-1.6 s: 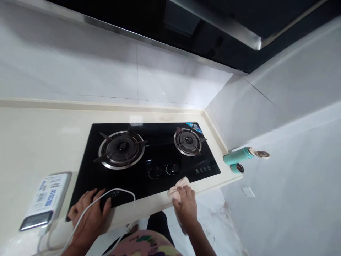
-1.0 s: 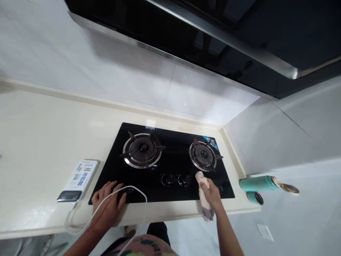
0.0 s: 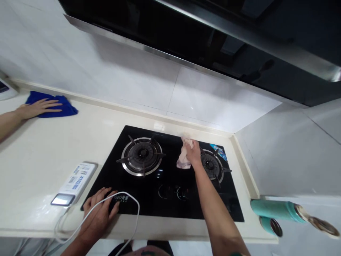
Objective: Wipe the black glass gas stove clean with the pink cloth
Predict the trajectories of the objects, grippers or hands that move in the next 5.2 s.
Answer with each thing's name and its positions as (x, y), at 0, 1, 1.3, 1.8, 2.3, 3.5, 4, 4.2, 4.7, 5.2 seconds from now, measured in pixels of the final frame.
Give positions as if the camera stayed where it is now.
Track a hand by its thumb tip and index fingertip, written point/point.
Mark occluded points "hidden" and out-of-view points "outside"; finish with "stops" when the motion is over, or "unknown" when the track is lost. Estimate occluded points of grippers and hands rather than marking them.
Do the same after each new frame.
pink cloth: (184, 154) (177, 162) (175, 167) (179, 168) (162, 177) (177, 174) (184, 177) (186, 179) (196, 198) (174, 237)
right hand: (187, 144)/(188, 140) (175, 172)/(177, 161) (175, 170)/(178, 158) (171, 175)/(174, 164) (154, 189)/(157, 189) (180, 185)/(177, 177) (188, 184)/(181, 176) (190, 185)/(184, 179) (196, 195)/(195, 191) (178, 226)/(175, 224)

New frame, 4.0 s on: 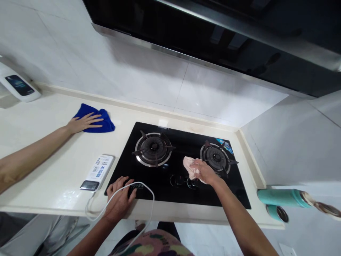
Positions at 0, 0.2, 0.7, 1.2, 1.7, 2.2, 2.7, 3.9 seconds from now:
pink cloth: (192, 168) (195, 170) (205, 187) (186, 218) (192, 161) (184, 166) (182, 167) (185, 165)
right hand: (197, 175)/(189, 167) (198, 175)/(192, 170) (204, 184)/(203, 181) (189, 210)/(186, 208) (198, 158)/(197, 154) (187, 164)/(185, 162) (181, 168)/(184, 162) (186, 185)/(185, 167)

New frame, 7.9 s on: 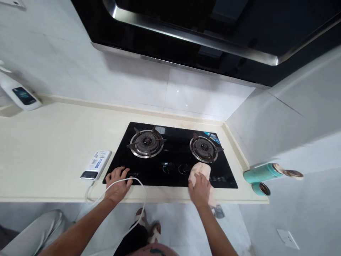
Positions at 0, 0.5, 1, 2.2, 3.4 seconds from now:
pink cloth: (200, 176) (181, 182) (164, 187) (140, 184) (179, 208)
left hand: (129, 176)/(129, 169) (130, 177)/(129, 170) (130, 177)/(129, 170) (126, 179)/(125, 171) (127, 183)/(131, 175)
right hand: (191, 179)/(194, 174) (171, 187)/(172, 182) (154, 200)/(153, 194) (134, 187)/(133, 179) (182, 207)/(183, 198)

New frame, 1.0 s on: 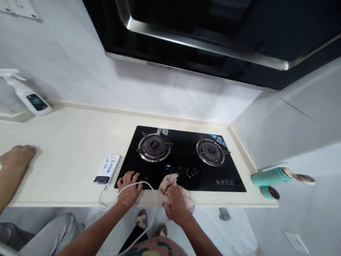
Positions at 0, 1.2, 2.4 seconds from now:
pink cloth: (174, 191) (150, 188) (190, 212)
right hand: (165, 204)/(163, 198) (145, 191)/(142, 182) (192, 211)/(193, 202)

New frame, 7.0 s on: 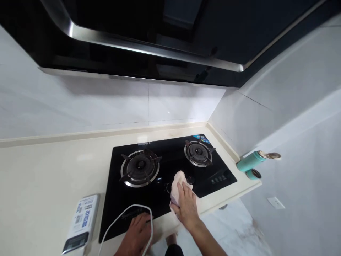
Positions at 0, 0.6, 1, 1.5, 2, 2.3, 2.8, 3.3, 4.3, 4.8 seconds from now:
pink cloth: (180, 190) (183, 218) (214, 202) (196, 187) (200, 188) (209, 182) (197, 175) (183, 171) (184, 170) (177, 152)
right hand: (174, 204)/(176, 185) (185, 227)/(179, 218) (222, 202)/(219, 195) (191, 179)/(192, 183) (197, 178)/(199, 178) (208, 172)/(208, 169) (200, 176)/(196, 174) (180, 172)/(180, 174) (180, 187)/(174, 177) (174, 144)/(175, 141)

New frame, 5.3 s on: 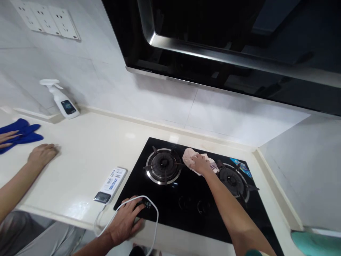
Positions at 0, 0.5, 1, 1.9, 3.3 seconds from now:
pink cloth: (196, 160) (192, 186) (166, 212) (232, 231) (198, 182)
right hand: (191, 165)/(191, 159) (179, 194)/(180, 187) (147, 239)/(152, 218) (232, 219)/(229, 211) (197, 178)/(197, 172)

